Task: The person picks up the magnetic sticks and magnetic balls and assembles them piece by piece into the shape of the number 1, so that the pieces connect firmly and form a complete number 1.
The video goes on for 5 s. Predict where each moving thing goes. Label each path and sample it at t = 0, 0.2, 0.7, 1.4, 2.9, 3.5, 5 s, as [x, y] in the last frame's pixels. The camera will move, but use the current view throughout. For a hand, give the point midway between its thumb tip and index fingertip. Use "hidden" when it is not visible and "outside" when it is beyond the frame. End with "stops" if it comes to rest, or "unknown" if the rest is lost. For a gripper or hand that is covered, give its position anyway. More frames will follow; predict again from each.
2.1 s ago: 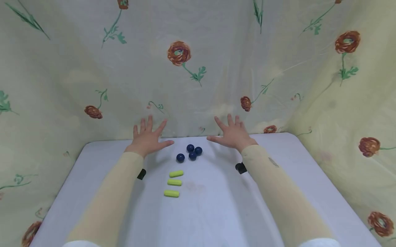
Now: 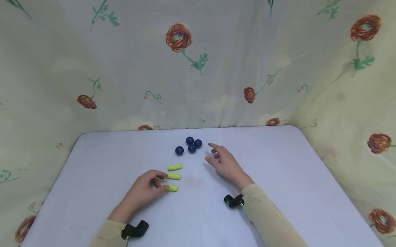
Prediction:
dark blue magnetic ball: [192, 148] [192, 148] [192, 148] [192, 148] [208, 156] [216, 160] [217, 161]
right hand: [210, 148] [207, 148] [201, 147] [196, 147] [210, 153] [219, 157] [220, 156]

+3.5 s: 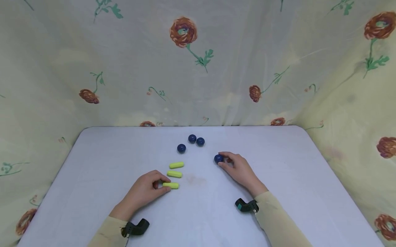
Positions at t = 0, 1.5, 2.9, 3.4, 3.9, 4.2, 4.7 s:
yellow-green magnetic stick: [171, 185] [171, 185] [203, 175] [208, 170] [211, 168] stops
left hand: [176, 182] [176, 182] [208, 173] [213, 168] stops

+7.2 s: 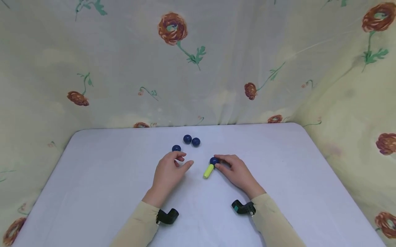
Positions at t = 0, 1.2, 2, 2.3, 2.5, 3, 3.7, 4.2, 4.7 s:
dark blue magnetic ball: [176, 149] [176, 149] [175, 150] [173, 149] [173, 149] [171, 151] [176, 159] [183, 168] [191, 176]
left hand: [194, 156] [181, 146] [181, 148] [180, 148] [180, 148] [181, 149] [184, 156] [191, 165] [198, 172]

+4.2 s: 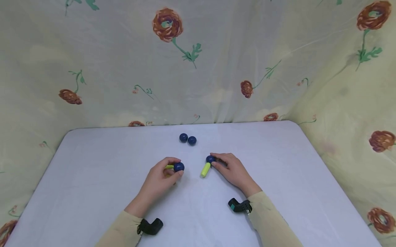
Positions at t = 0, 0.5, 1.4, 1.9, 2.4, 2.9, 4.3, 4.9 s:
dark blue magnetic ball: [179, 167] [187, 175] [193, 181] [197, 180] [197, 180] stops
left hand: [187, 164] [194, 171] [201, 177] [204, 177] [204, 177] [203, 178] [190, 174] [172, 172]

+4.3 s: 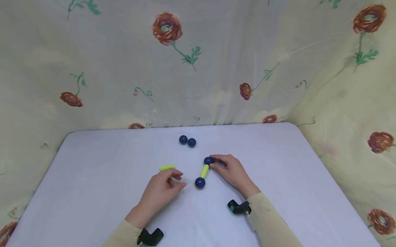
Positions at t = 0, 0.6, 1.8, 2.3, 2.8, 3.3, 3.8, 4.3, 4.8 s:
yellow-green magnetic stick: hidden [165, 177] [166, 180] [175, 183] [182, 186] [188, 187] stops
left hand: [189, 176] [172, 174] [175, 176] [184, 179] [190, 181] [195, 183] stops

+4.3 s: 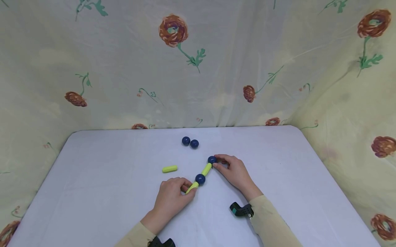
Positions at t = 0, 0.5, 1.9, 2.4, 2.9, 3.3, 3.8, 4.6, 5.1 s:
left hand: [199, 184] [198, 183] [198, 183] [198, 183] [198, 183] [198, 183] [198, 183] [185, 161] [184, 144]
right hand: [217, 158] [218, 158] [207, 174] stops

